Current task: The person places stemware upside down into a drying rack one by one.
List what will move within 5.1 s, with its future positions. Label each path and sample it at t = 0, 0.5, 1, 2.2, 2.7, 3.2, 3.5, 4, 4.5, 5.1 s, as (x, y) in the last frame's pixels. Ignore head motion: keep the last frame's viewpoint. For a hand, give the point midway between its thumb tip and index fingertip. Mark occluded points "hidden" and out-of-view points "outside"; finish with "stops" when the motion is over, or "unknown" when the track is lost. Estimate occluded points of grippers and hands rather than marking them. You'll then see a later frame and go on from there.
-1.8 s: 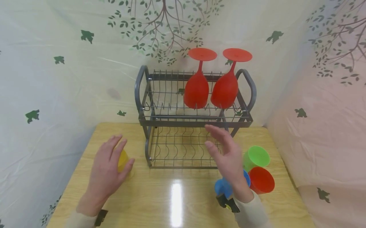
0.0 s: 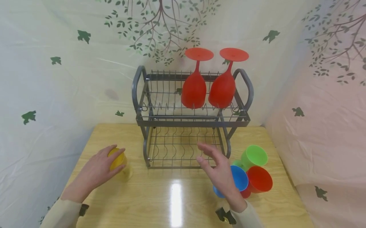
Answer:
yellow plastic wine glass: (120, 162) (121, 167) (124, 170) (144, 170) (151, 165) (157, 163) (160, 161) (166, 160) (171, 161) (174, 161)
left hand: (125, 158) (123, 159) (125, 159) (132, 156) (134, 154) (137, 154) (139, 153) (145, 152) (151, 153) (153, 154)
right hand: (198, 151) (197, 153) (198, 153) (198, 153) (197, 153) (200, 154) (201, 154) (196, 157) (189, 159) (182, 161)

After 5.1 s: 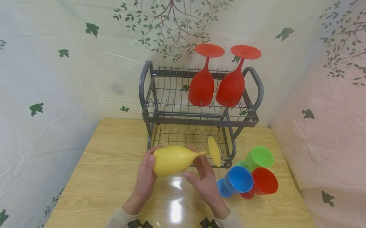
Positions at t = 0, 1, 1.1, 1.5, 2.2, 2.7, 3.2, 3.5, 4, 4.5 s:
yellow plastic wine glass: (179, 159) (180, 159) (181, 158) (186, 155) (189, 153) (190, 150) (192, 144) (192, 138) (192, 126) (189, 110)
left hand: (158, 151) (159, 150) (157, 150) (150, 145) (147, 135) (150, 128) stops
right hand: (187, 159) (187, 159) (189, 159) (194, 156) (198, 153) (198, 150) (201, 144) (202, 139) (201, 127) (198, 111)

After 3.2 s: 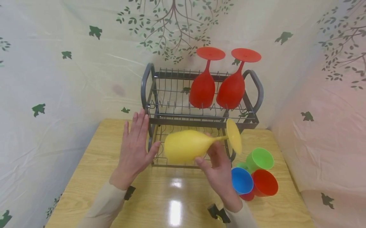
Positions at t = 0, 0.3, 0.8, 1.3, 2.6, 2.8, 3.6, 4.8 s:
yellow plastic wine glass: (193, 144) (193, 139) (194, 127) (190, 111) (184, 75) (182, 75) (176, 76) (171, 81)
right hand: (202, 145) (203, 140) (203, 128) (199, 113) (190, 76) (188, 73) (178, 73) (172, 79)

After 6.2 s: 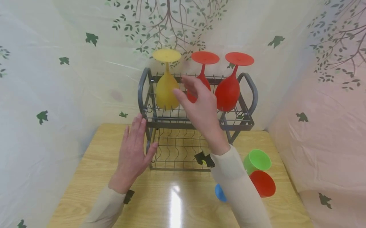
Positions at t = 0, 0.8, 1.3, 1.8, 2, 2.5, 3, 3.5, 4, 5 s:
right hand: (179, 84) (203, 104) (224, 122) (238, 137) (241, 141) (241, 158) (240, 168) (240, 171) (254, 173) (265, 173)

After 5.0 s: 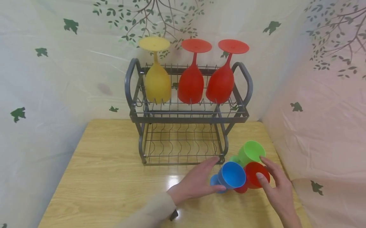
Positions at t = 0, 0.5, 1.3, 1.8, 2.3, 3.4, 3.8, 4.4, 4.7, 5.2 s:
blue plastic wine glass: (228, 177) (228, 177) (228, 176) (222, 173) (207, 166) (180, 157) (174, 154) (175, 156) stops
left hand: (222, 171) (231, 172) (231, 173) (223, 167) (203, 159) (164, 149) (155, 147) (156, 148) (158, 151) (159, 153)
right hand: (259, 165) (258, 165) (256, 165) (248, 165) (233, 164) (211, 162) (207, 163) (207, 161) (207, 160) (208, 157)

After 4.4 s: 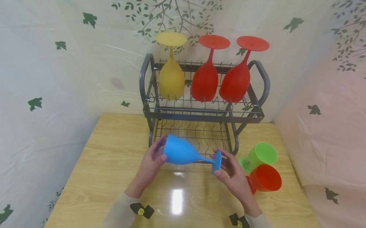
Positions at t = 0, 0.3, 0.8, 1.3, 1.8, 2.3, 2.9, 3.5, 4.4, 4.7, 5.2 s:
blue plastic wine glass: (186, 153) (187, 154) (187, 155) (188, 152) (191, 150) (192, 149) (195, 150) (207, 148) (219, 142) (221, 141) (222, 140)
left hand: (167, 144) (169, 146) (169, 148) (169, 148) (172, 147) (173, 147) (174, 149) (174, 160) (172, 165) stops
right hand: (217, 160) (217, 158) (218, 155) (213, 157) (201, 157) (196, 152) (200, 151) (212, 149) (222, 143) (223, 141) (224, 140)

